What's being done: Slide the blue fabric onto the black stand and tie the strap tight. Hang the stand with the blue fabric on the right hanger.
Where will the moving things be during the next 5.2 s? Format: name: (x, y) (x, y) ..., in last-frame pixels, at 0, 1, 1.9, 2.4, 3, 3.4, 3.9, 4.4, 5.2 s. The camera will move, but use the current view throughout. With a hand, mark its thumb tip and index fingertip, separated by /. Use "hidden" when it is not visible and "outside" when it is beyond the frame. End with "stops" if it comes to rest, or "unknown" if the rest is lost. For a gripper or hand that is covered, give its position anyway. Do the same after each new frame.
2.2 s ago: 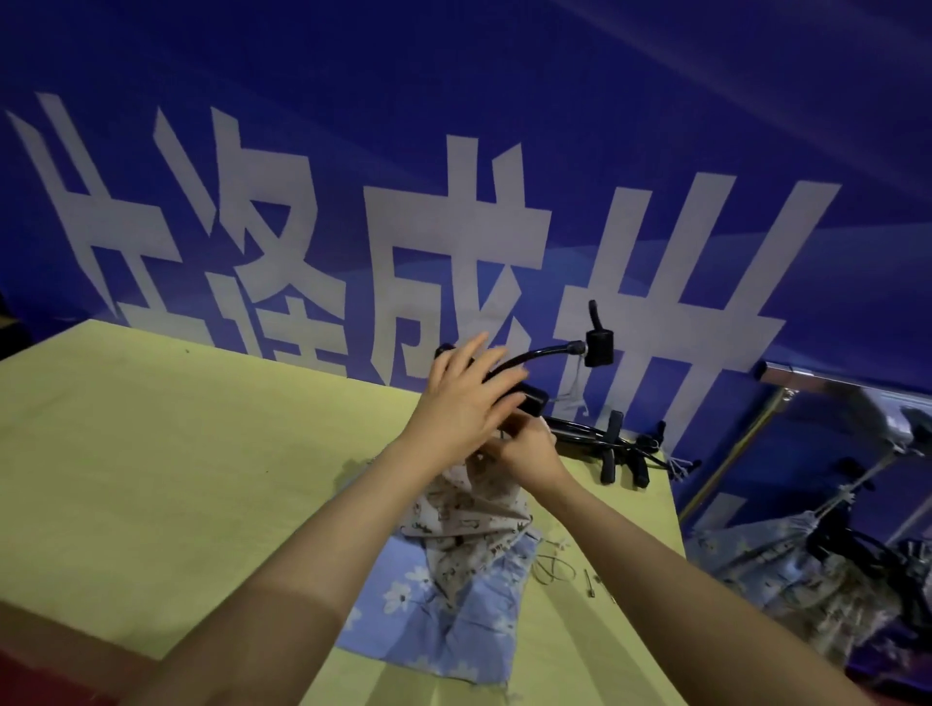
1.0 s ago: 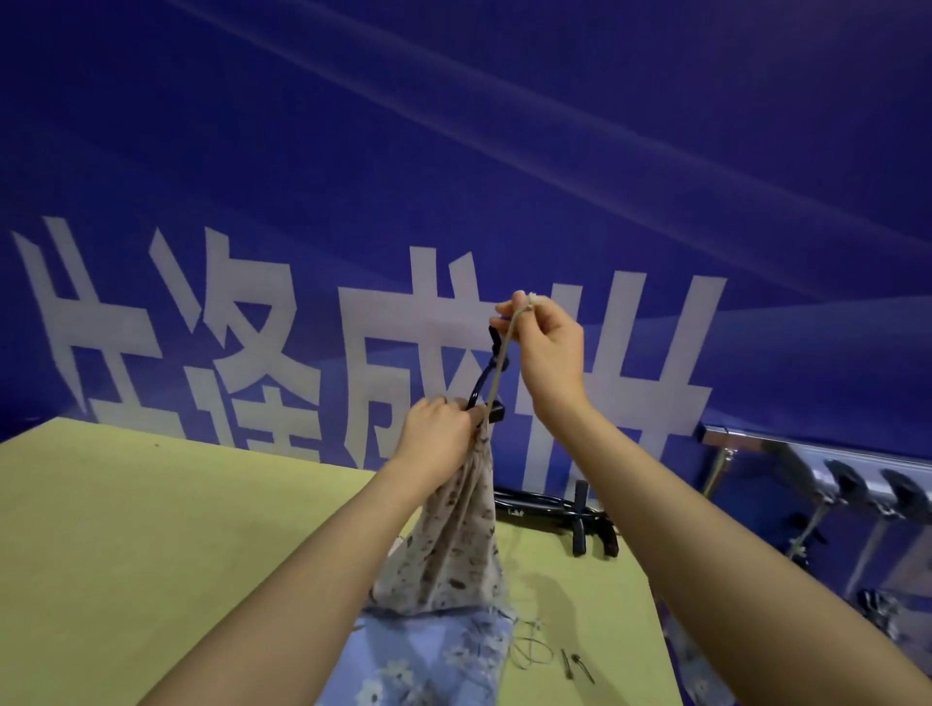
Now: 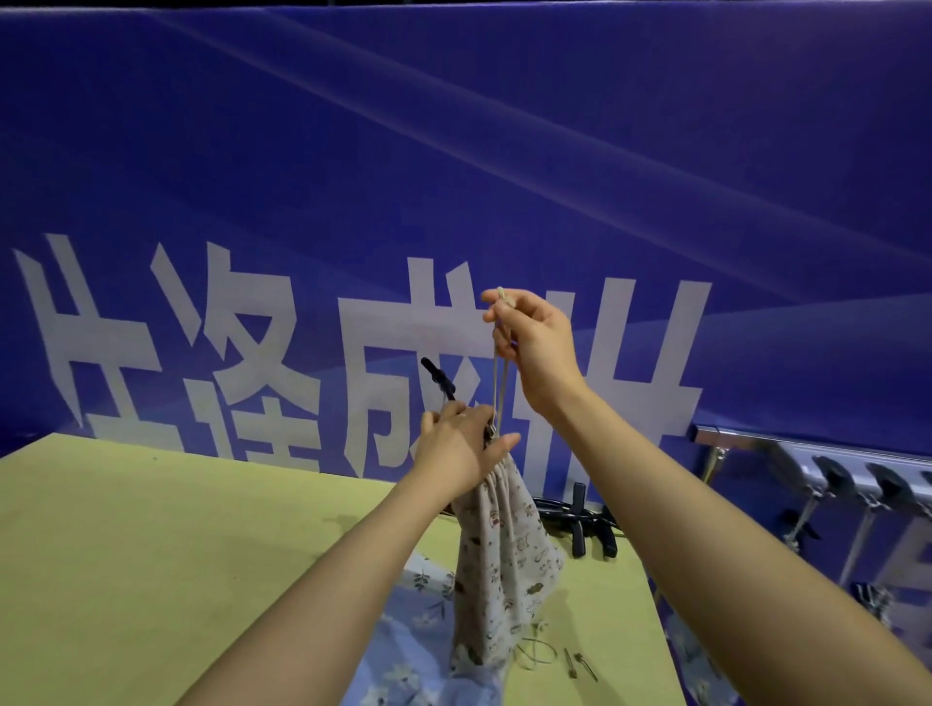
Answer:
beige patterned drawstring bag: (502, 568) (669, 634) outside outside (862, 683) outside (860, 691) (860, 691) hidden
black T-handle air pump: (466, 415) (657, 527) outside outside (892, 650) (907, 661) (900, 626) (900, 626) hidden
left hand: (512, 426)/(492, 421) (814, 461)/(734, 461) outside outside outside outside outside (774, 545)/(785, 549) (516, 625)/(512, 623)
right hand: (499, 305)/(481, 299) (837, 330)/(822, 336) outside outside outside outside outside (821, 548)/(831, 561) (563, 595)/(547, 605)

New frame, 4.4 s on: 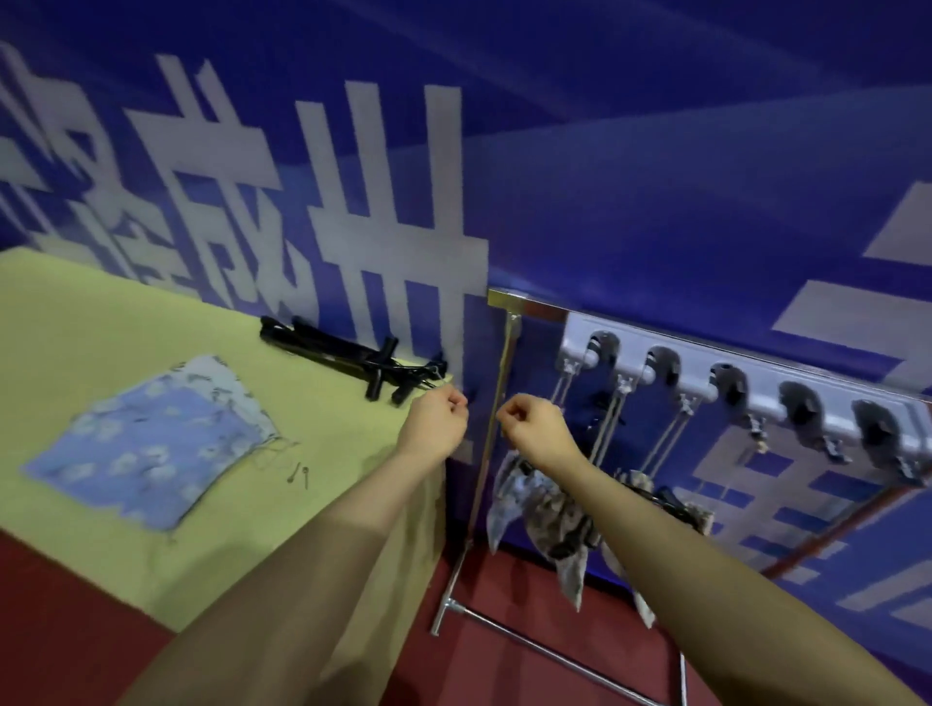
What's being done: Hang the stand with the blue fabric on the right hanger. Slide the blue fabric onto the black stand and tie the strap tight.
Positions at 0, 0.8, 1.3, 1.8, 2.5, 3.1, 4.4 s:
blue floral drawstring bag: (146, 451) (146, 451) (144, 452) (129, 429) (138, 418) (158, 425) (215, 414)
left hand: (454, 405)/(463, 411) (227, 433)/(229, 432) (229, 443)/(227, 453) (201, 396)/(198, 389) (187, 401)/(215, 345) (223, 421)/(249, 360) (235, 345)/(249, 308)
right hand: (499, 415)/(496, 428) (279, 419)/(268, 425) (243, 448)/(242, 435) (237, 385)/(235, 388) (266, 402)/(279, 387) (308, 468)/(314, 470) (317, 357)/(329, 338)

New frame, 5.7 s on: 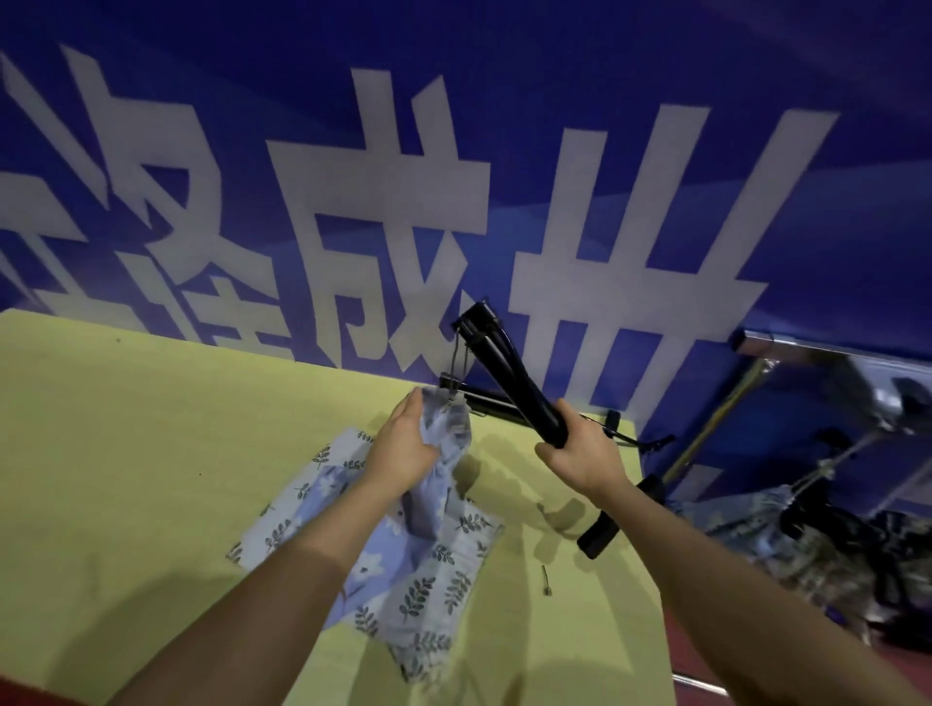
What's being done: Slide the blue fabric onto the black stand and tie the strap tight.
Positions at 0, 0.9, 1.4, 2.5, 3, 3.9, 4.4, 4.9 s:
blue floral drawstring bag: (400, 517) (353, 530) (376, 537) (405, 541) (406, 537) (415, 529) (404, 525) (409, 504)
black T-handle air pump: (536, 408) (516, 466) (477, 408) (412, 410) (422, 427) (406, 430) (411, 394) (412, 387)
left hand: (432, 442)/(415, 382) (470, 490)/(488, 441) (466, 441)/(440, 423) (406, 450)/(395, 422) (395, 440)/(374, 403) (424, 392)/(443, 358) (429, 372)/(465, 334) (451, 398)/(429, 388)
right hand: (536, 444)/(541, 411) (523, 466)/(515, 448) (509, 467)/(508, 448) (424, 399)/(415, 387) (403, 425)/(425, 416) (480, 432)/(474, 415) (498, 344)/(489, 361) (486, 263)/(479, 285)

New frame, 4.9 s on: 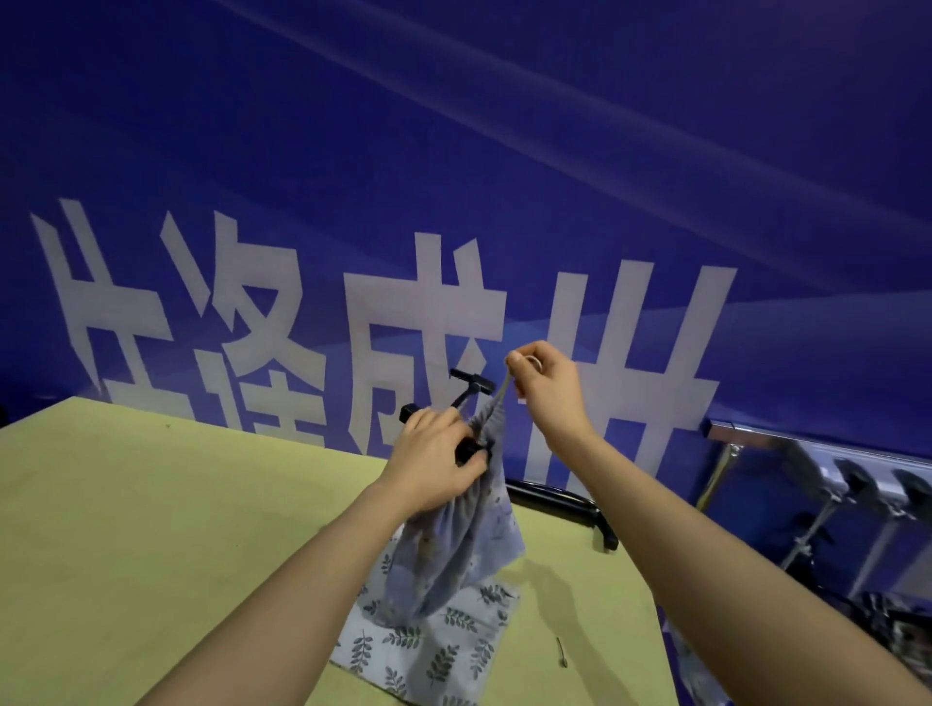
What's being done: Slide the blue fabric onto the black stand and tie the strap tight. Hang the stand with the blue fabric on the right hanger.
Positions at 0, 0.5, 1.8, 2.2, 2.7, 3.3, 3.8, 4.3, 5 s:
blue floral drawstring bag: (454, 531) (458, 536) (454, 548) (451, 553) (454, 558) (664, 582) outside outside outside
black T-handle air pump: (454, 444) (451, 439) (455, 446) (462, 453) (464, 446) (735, 443) (901, 623) outside outside
left hand: (487, 447)/(467, 444) (478, 415)/(479, 426) (486, 423)/(483, 435) (495, 436)/(488, 444) (493, 398)/(486, 418) (803, 388)/(775, 409) outside outside outside
right hand: (513, 352)/(509, 366) (509, 335)/(503, 346) (522, 300)/(513, 334) (546, 314)/(540, 347) (567, 325)/(551, 331) (885, 350)/(867, 383) outside outside outside

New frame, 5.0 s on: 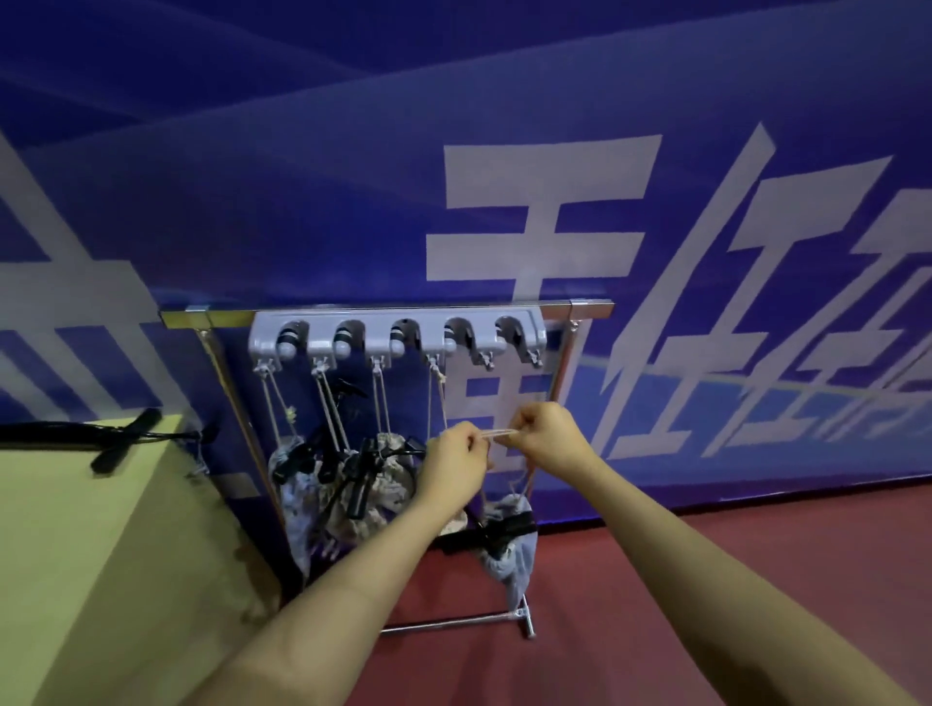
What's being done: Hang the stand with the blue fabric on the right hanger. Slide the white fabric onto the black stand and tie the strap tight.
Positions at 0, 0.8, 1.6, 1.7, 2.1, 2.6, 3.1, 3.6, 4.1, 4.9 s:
blue floral drawstring bag: (508, 553) (499, 496) (481, 486) (481, 486) (481, 486) (481, 486) hidden hidden hidden hidden
black T-handle air pump: (491, 536) (492, 458) (486, 456) (486, 456) (486, 456) (486, 456) hidden hidden hidden hidden
left hand: (478, 437)/(486, 452) (478, 354)/(480, 378) (462, 394)/(474, 396) (454, 395)/(467, 398) (293, 430)/(307, 433) outside outside outside outside outside
right hand: (498, 431)/(515, 440) (502, 358)/(499, 366) (496, 394)/(493, 400) (485, 398)/(483, 407) (341, 426)/(338, 438) (25, 505)/(15, 524) outside outside outside outside

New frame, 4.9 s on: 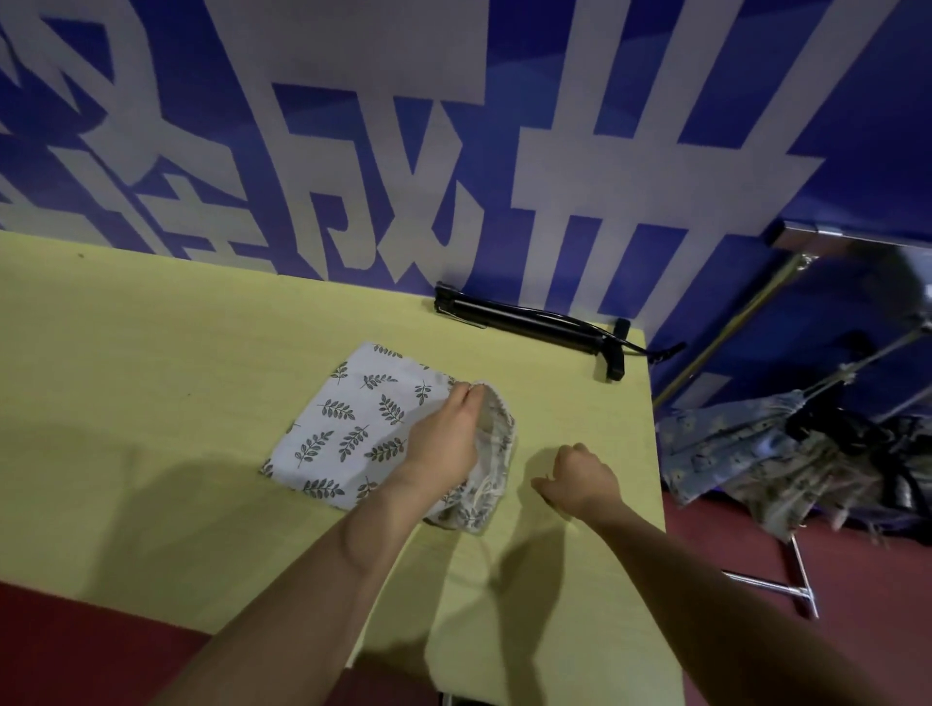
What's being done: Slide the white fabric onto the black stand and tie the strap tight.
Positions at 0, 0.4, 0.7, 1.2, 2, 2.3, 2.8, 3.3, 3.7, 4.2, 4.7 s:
white leaf-print drawstring bag: (382, 434) (382, 430) (383, 433) (381, 418) (410, 378) (406, 387) (409, 382) (416, 409) (414, 430) (431, 436) (421, 425)
black T-handle air pump: (527, 322) (527, 322) (527, 322) (527, 322) (528, 322) (529, 346) (559, 331) (580, 382) (548, 384) (523, 342) (490, 303)
left hand: (454, 431)/(478, 379) (456, 434)/(484, 380) (459, 437)/(485, 381) (454, 412)/(476, 341) (479, 331)/(484, 289) (465, 345)/(469, 307) (463, 347)/(472, 301) (438, 343)/(459, 295) (419, 371)/(447, 297) (476, 378)/(486, 334) (475, 333)/(457, 309)
right hand: (533, 475)/(556, 466) (536, 463)/(548, 468) (543, 478)/(554, 475) (472, 412)/(464, 415) (537, 343)/(540, 306) (528, 351)/(536, 332) (546, 347)/(561, 325) (572, 397)/(578, 376) (555, 400)/(550, 371) (553, 361)/(544, 350) (533, 345)/(524, 329)

